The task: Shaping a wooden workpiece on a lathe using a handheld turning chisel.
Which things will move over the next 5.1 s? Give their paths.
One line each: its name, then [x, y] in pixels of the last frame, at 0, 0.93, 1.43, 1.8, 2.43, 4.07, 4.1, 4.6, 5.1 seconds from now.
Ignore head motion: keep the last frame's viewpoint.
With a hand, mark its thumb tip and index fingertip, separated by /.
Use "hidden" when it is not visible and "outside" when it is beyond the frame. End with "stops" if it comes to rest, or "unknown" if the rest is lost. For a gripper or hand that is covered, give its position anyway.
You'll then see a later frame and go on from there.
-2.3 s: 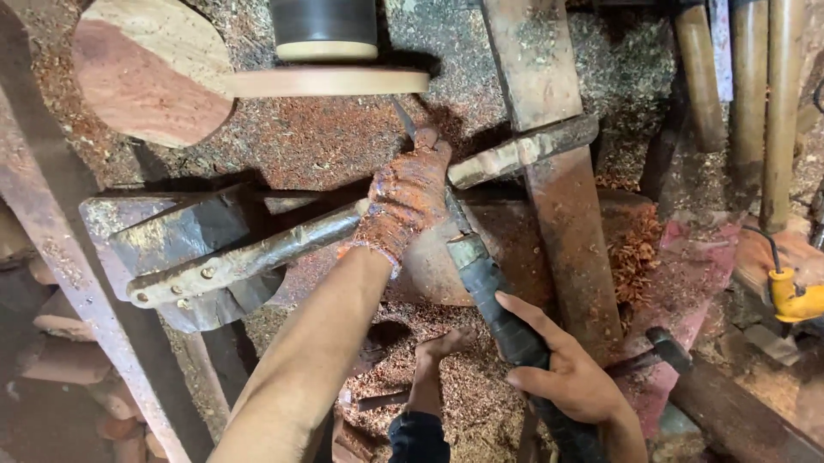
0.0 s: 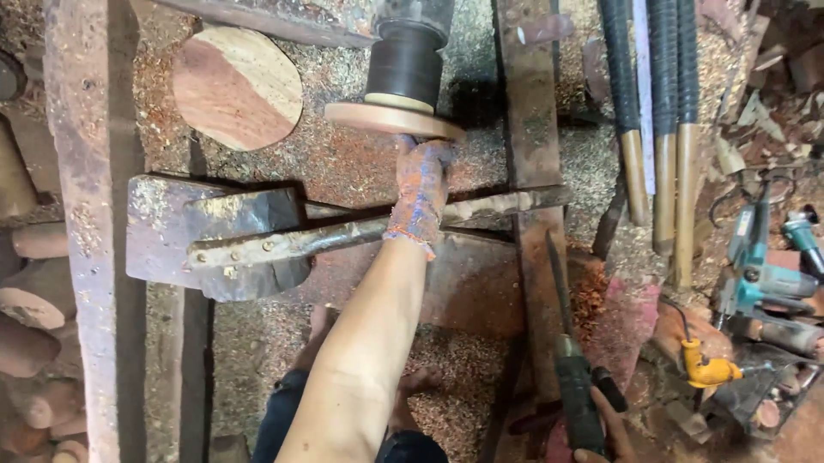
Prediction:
turning chisel with black wrapped handle: [570, 360] [580, 360] [585, 360] [583, 362] [586, 367] hidden hidden hidden [608, 411]
round wooden disc workpiece: [394, 122] [394, 122] [394, 122] [429, 124] [431, 124] [415, 120] [411, 121] [409, 130] [424, 131]
left hand: [443, 148]/[427, 122] outside [387, 148]/[388, 97] [381, 126]/[370, 109] [390, 129]/[379, 106] [359, 129]/[354, 103] [355, 128]/[350, 105] [340, 133]/[336, 118] [344, 128]/[350, 111]

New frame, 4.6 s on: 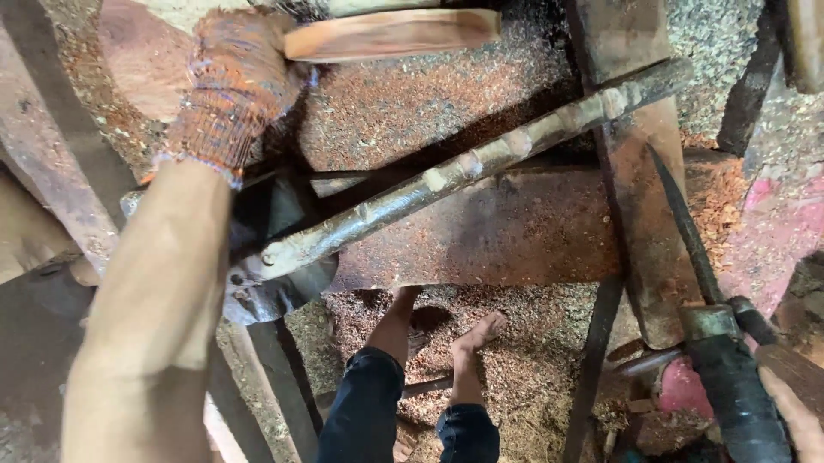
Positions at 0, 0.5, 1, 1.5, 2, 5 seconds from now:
turning chisel with black wrapped handle: hidden [711, 336] [706, 321] [709, 320] [706, 312] outside
tool rest bar on wooden block: [373, 213] [373, 213] [373, 213] [373, 213] [373, 213] [560, 279]
round wooden disc workpiece: [391, 35] [414, 30] [399, 32] [388, 27] [431, 26] [318, 223]
left hand: [298, 66]/[288, 45] [301, 58]/[303, 28] [303, 53]/[278, 43] [301, 42]/[269, 45] [372, 37]/[342, 3] [588, 154]/[557, 147]

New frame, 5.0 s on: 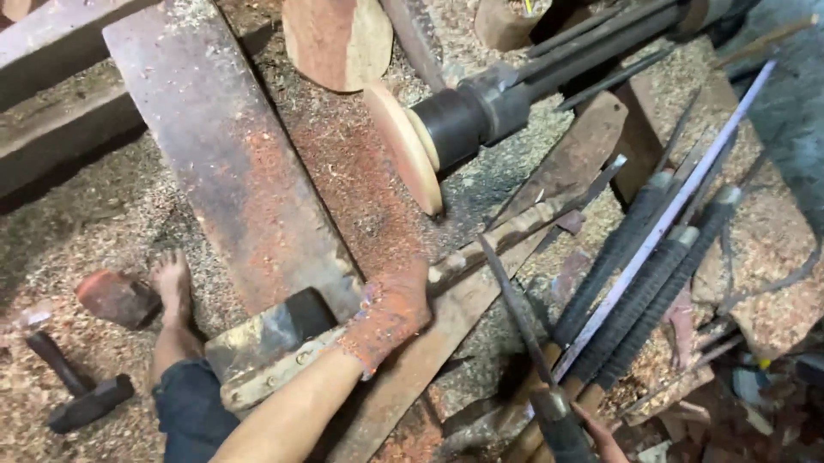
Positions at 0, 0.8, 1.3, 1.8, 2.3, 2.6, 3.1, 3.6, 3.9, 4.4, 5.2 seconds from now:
turning chisel with black wrapped handle: [547, 396] [495, 393] [492, 399] [489, 397] [487, 395] [489, 395] [487, 393] stops
tool rest bar on wooden block: [328, 347] [310, 379] stops
left hand: [417, 305]/[412, 286] [473, 312]/[477, 281] [471, 294]/[481, 282] [468, 292]/[477, 276] [473, 291]/[485, 277] [471, 287]/[482, 278] [474, 290]/[485, 274] [474, 287]/[481, 273] [480, 284]/[487, 274] [475, 286]/[482, 270] [472, 292]/[482, 276]
right hand: [550, 436]/[541, 420] outside/[513, 391] outside/[507, 396] outside/[505, 400] outside/[506, 394] outside/[507, 394] outside/[506, 393] outside/[509, 389] outside/[510, 389] outside/[508, 390] outside/[508, 391]

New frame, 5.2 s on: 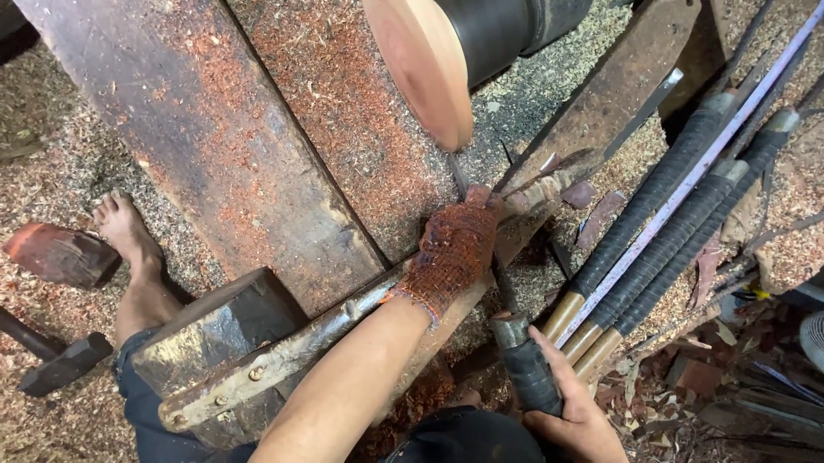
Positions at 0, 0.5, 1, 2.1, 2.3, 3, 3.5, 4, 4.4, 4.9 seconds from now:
turning chisel with black wrapped handle: [510, 332] [508, 329] [547, 326] [537, 315] [541, 311] [539, 312] [541, 312] [544, 308] [544, 308] [537, 312]
left hand: [489, 232]/[500, 213] [492, 221]/[505, 205] [494, 208]/[492, 211] [466, 243]/[477, 217] [468, 242]/[480, 215] [470, 242]/[482, 215] [470, 241]/[481, 215] [470, 246]/[479, 217] [473, 242]/[484, 218] [476, 234]/[484, 215]
right hand: [527, 421]/[529, 333] [525, 424]/[526, 328] [609, 431]/[583, 345] [575, 410]/[555, 317] [577, 405]/[554, 313] [577, 411]/[557, 313] [581, 408]/[559, 314] [584, 402]/[558, 308] [585, 405]/[562, 307] [569, 408]/[555, 316]

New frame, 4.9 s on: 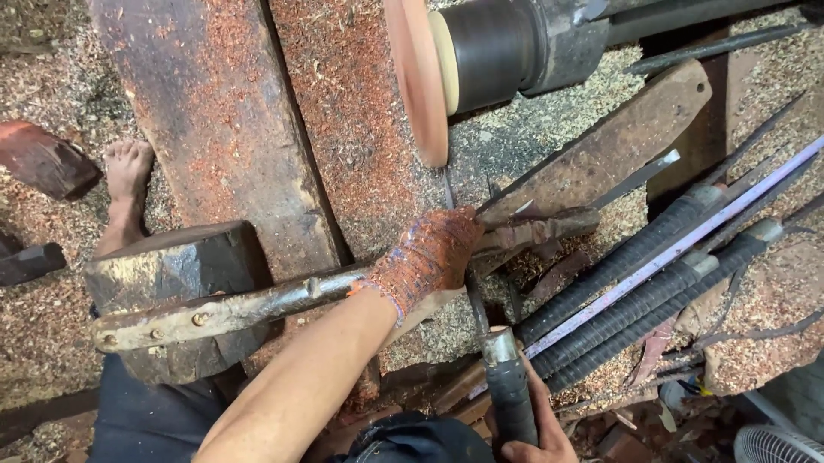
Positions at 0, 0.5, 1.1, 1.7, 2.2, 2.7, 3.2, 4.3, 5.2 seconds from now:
left hand: [458, 254]/[470, 238] [456, 261]/[470, 241] [459, 270]/[472, 241] [463, 267]/[471, 243] [455, 259]/[462, 237] [457, 260]/[461, 239] [460, 258]/[460, 234] [454, 251]/[462, 229] [558, 279]/[562, 258]
right hand: [506, 452]/[517, 355] [509, 454]/[513, 355] [525, 454]/[522, 351] [512, 452]/[511, 361] [517, 440]/[509, 350] [515, 446]/[510, 353] [505, 447]/[507, 353] [516, 436]/[516, 341] unknown

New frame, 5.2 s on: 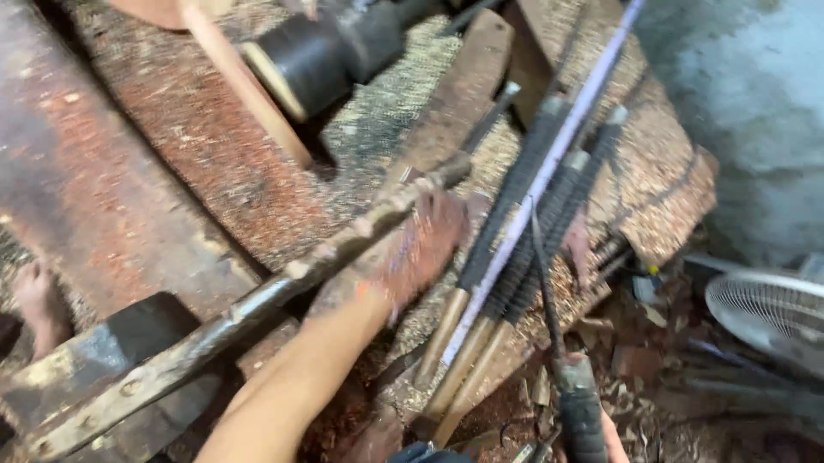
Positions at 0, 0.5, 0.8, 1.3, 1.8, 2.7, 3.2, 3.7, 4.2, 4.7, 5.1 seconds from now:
turning chisel with black wrapped handle: hidden hidden hidden [495, 350] [456, 329] [432, 307] stops
tool rest bar on wooden block: [225, 328] [225, 328] [225, 328] [256, 383] [230, 414] [219, 389] stops
left hand: [454, 228]/[450, 209] [538, 263]/[559, 259] [458, 281]/[478, 253] [298, 366]/[275, 350] [381, 259]/[385, 215] [385, 211]/[351, 226] [391, 237]/[360, 204] [369, 244]/[358, 216] [390, 239]/[361, 208] [382, 237]/[358, 209] [374, 239]/[361, 213]

